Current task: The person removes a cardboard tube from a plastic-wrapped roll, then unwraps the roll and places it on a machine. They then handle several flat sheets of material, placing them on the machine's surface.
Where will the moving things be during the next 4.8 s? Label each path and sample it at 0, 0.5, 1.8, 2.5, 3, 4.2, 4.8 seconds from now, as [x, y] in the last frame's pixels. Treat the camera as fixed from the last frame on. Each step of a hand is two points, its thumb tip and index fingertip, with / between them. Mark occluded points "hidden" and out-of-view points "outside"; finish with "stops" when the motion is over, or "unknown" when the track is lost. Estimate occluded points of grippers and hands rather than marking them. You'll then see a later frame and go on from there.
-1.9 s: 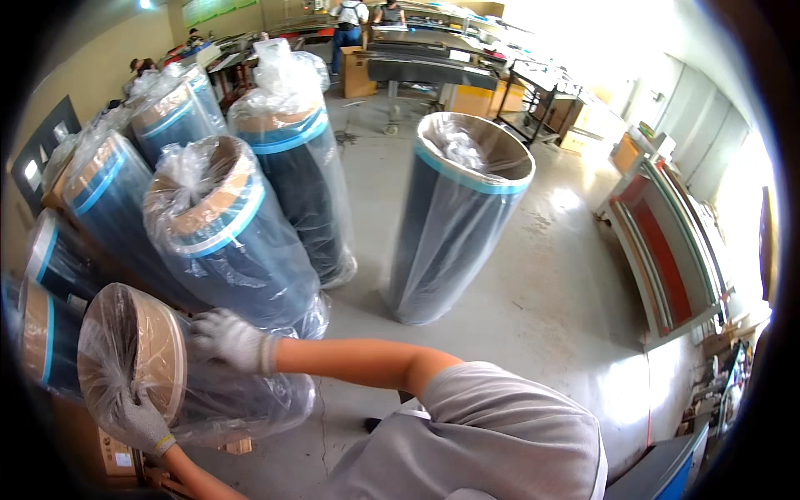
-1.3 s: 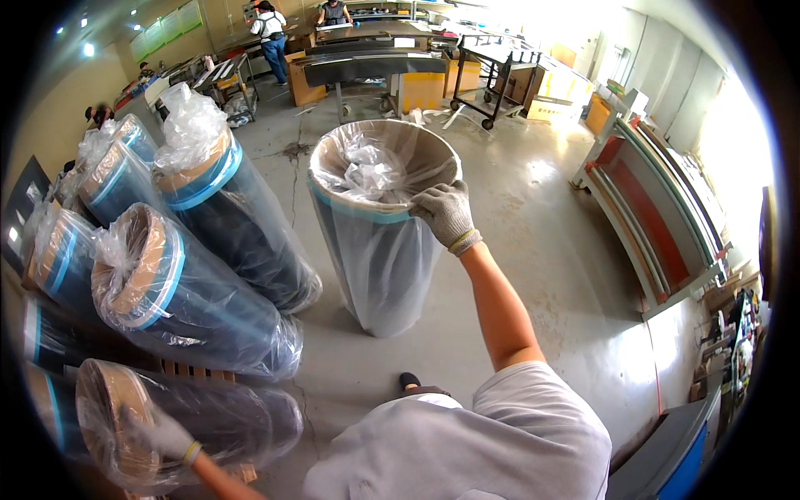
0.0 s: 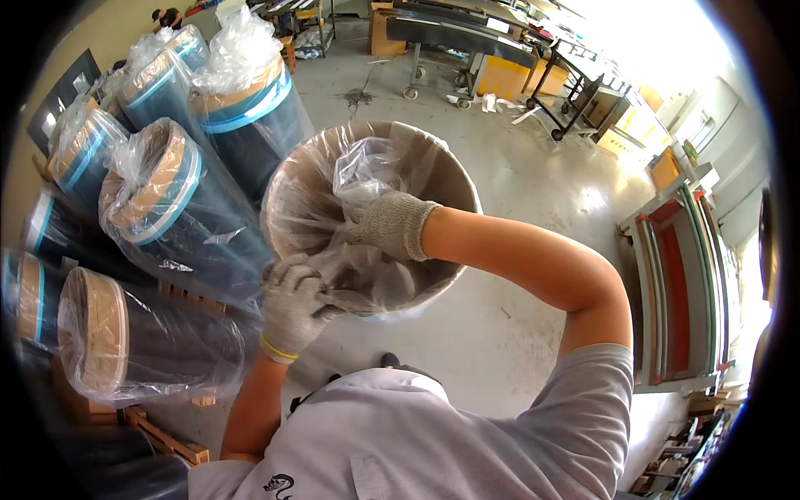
black material roll on cardboard core: [371, 231] [324, 238] [462, 271] stops
large clear plastic bag: [369, 212] [330, 220] [482, 221] [463, 220] [459, 213] [454, 197] [463, 213]
left hand: [345, 309]/[321, 286] [229, 268]/[243, 259] [466, 209]/[479, 191] [452, 176]/[418, 155] [427, 173]/[417, 166] [405, 156]/[401, 146] [398, 149]/[410, 153]
right hand: [380, 243]/[350, 231] [353, 269]/[342, 260] [535, 219]/[534, 192] [444, 149]/[457, 123] [456, 208]/[473, 216] [477, 145]/[482, 144] [489, 222]/[478, 213]

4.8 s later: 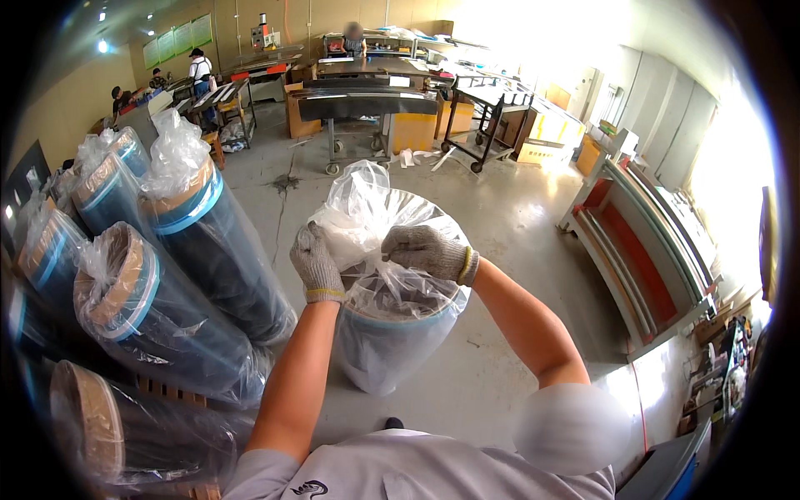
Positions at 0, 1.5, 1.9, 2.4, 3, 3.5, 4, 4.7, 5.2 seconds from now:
black material roll on cardboard core: [390, 310] [377, 300] [400, 301] [392, 311] [397, 294] [397, 294] [384, 279] [402, 265] [384, 234]
large clear plastic bag: [371, 256] [382, 263] [409, 262] [395, 304] [399, 297] [429, 261] [400, 209] [444, 329] [406, 353]
plastic-wrapped dark roll with pale tape: [140, 431] [137, 450] [143, 425] [140, 433] [147, 439] stops
left hand: [313, 221]/[324, 222] [57, 400]/[56, 395] [64, 413]/[49, 403] unknown
right hand: [394, 257]/[384, 252] [437, 260]/[426, 246] [469, 307]/[475, 255] [453, 382]/[445, 358] [395, 404]/[409, 370] [484, 344]/[494, 316] [463, 262]/[460, 259] [444, 359]/[448, 346] [410, 281]/[419, 252]

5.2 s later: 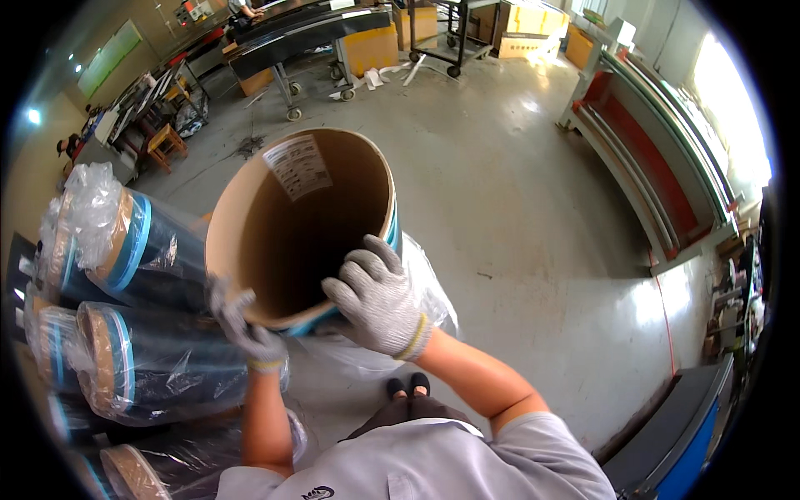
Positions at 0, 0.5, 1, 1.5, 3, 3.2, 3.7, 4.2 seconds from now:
black material roll on cardboard core: [306, 231] [446, 181] [516, 232] [485, 241] [463, 206] [520, 175] [631, 234] [621, 248]
large clear plastic bag: [419, 300] [419, 300] [419, 300] [419, 300] [455, 194] [517, 157] [646, 210] [683, 227]
left hand: [256, 326]/[243, 293] [348, 259]/[325, 237] [432, 303]/[422, 295] [411, 300]/[398, 297] [396, 156]/[394, 157] [508, 128]/[500, 133] [685, 221]/[686, 220] [735, 247]/[731, 251]
right hand: [331, 327]/[327, 290] [485, 178]/[498, 170] [602, 218]/[600, 222] [586, 244]/[590, 247] [494, 440]/[493, 448] [530, 409]/[526, 416] [671, 311]/[668, 313] [717, 269]/[743, 274]

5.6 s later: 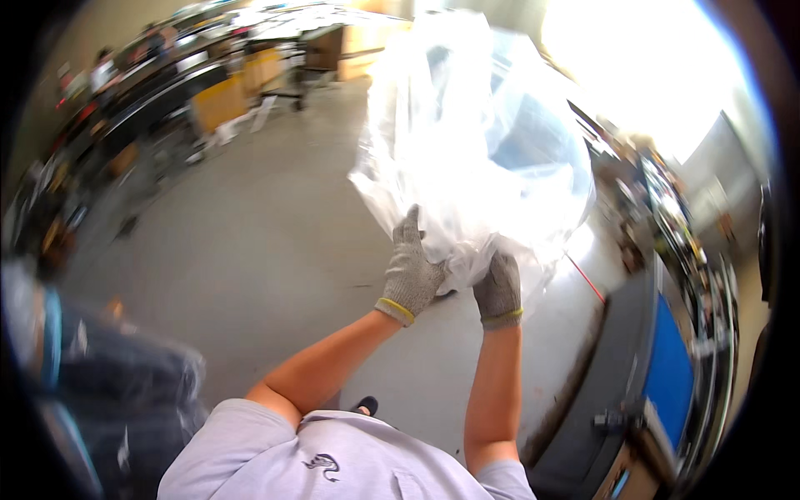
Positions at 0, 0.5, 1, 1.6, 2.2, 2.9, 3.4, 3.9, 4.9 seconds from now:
black material roll on cardboard core: [491, 211] [491, 211] [491, 211] [491, 211] [491, 211] [511, 217] [503, 191] [486, 151] [487, 182]
large clear plastic bag: [469, 156] [182, 234] hidden hidden hidden hidden hidden hidden hidden
left hand: [448, 248]/[440, 225] [183, 259]/[178, 262] unknown
right hand: [476, 258]/[478, 246] [206, 313]/[204, 281] [137, 370]/[135, 361] [171, 383]/[172, 380] [294, 343]/[309, 350] [556, 189]/[571, 170] [515, 106]/[527, 102] [533, 94]/[531, 97] [555, 137]/[554, 138]

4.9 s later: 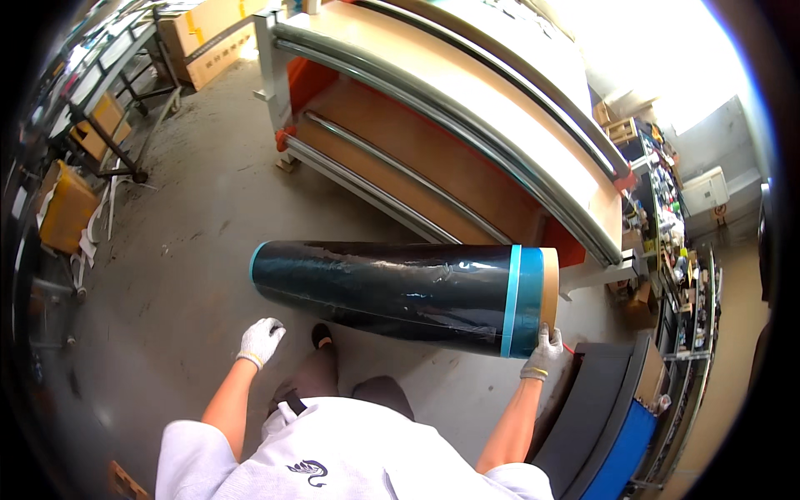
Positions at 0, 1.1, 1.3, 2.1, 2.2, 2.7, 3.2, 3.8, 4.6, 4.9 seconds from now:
black material roll on cardboard core: [406, 296] [391, 272] [379, 256] [361, 209] [373, 197] [396, 206] [399, 215] [420, 222] stops
left hand: [282, 330]/[278, 327] [279, 296]/[264, 301] [253, 287]/[237, 296] [238, 139]/[232, 147] [262, 112]/[251, 116] [389, 155]/[382, 139] [421, 172]/[416, 167] [406, 176]/[402, 161] [398, 196]/[401, 171] [401, 201]/[401, 174]
right hand: [545, 319]/[542, 321] [547, 236]/[544, 238] [553, 234]/[550, 238] [543, 289]/[534, 299] [543, 287]/[535, 292] [548, 252]/[542, 253] [550, 244]/[546, 246] [532, 252]/[531, 255] [499, 246]/[508, 245] [502, 243]/[505, 244]

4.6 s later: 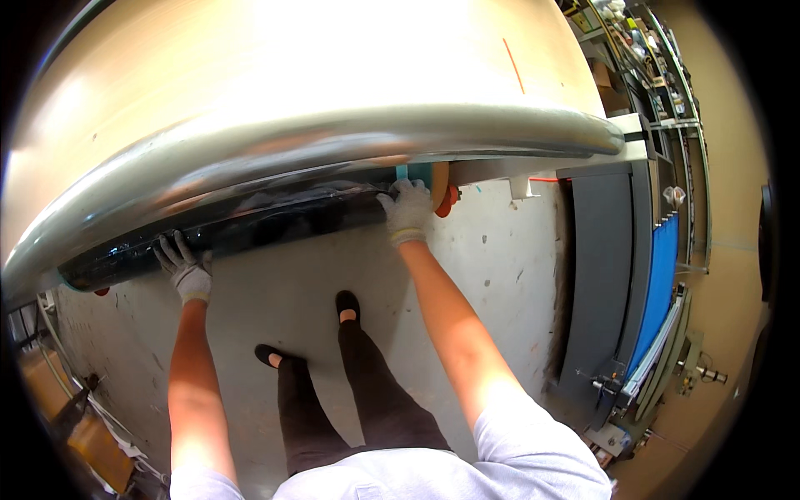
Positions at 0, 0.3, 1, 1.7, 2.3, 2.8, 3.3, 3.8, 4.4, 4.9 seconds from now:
black material roll on cardboard core: [269, 219] [264, 221] [199, 227] [166, 240] [144, 235] stops
left hand: [205, 251]/[175, 231] [212, 254]/[178, 232] [216, 272]/[188, 236] [101, 311]/[97, 288] [33, 343]/[35, 338] [60, 374]/[67, 375] [96, 412]/[101, 418] [53, 374]/[57, 374] unknown
right hand: [380, 197]/[395, 184] [381, 195]/[388, 192] [303, 209]/[306, 233] unknown

